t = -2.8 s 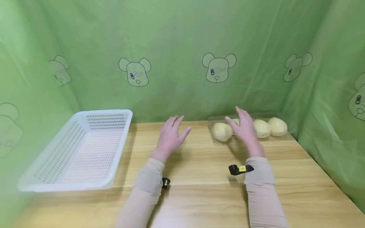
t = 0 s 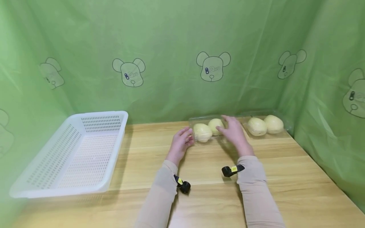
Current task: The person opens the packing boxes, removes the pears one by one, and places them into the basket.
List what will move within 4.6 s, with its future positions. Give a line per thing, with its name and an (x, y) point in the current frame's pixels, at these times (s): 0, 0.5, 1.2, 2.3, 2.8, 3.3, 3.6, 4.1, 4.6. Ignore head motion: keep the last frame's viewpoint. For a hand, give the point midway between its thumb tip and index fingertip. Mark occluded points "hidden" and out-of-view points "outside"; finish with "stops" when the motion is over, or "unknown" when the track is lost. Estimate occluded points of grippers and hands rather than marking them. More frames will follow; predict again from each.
clear plastic clamshell box of pears: (209, 130) (204, 131) (194, 132) (184, 135) stops
left hand: (199, 129) (194, 129) (185, 131) (174, 134) (175, 134) (175, 134) (175, 134) (174, 135) (172, 135)
right hand: (228, 120) (222, 122) (211, 125) (197, 126) (187, 141) (184, 149) stops

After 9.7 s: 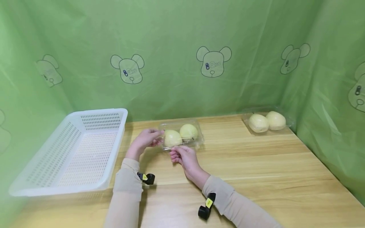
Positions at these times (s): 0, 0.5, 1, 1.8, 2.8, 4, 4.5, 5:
left hand: (173, 133) (172, 134) (175, 135) (176, 132) (175, 124) (169, 119) (169, 122) (169, 124)

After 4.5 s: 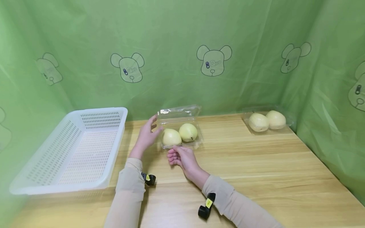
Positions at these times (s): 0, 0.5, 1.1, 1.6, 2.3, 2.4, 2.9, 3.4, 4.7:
left hand: (169, 121) (169, 123) (169, 126) (169, 126) (168, 127) (168, 127) (168, 129) (167, 129) (165, 132)
right hand: (180, 149) (178, 147) (196, 127) (207, 124) (206, 130) (206, 131) (205, 132) (204, 132) (202, 134)

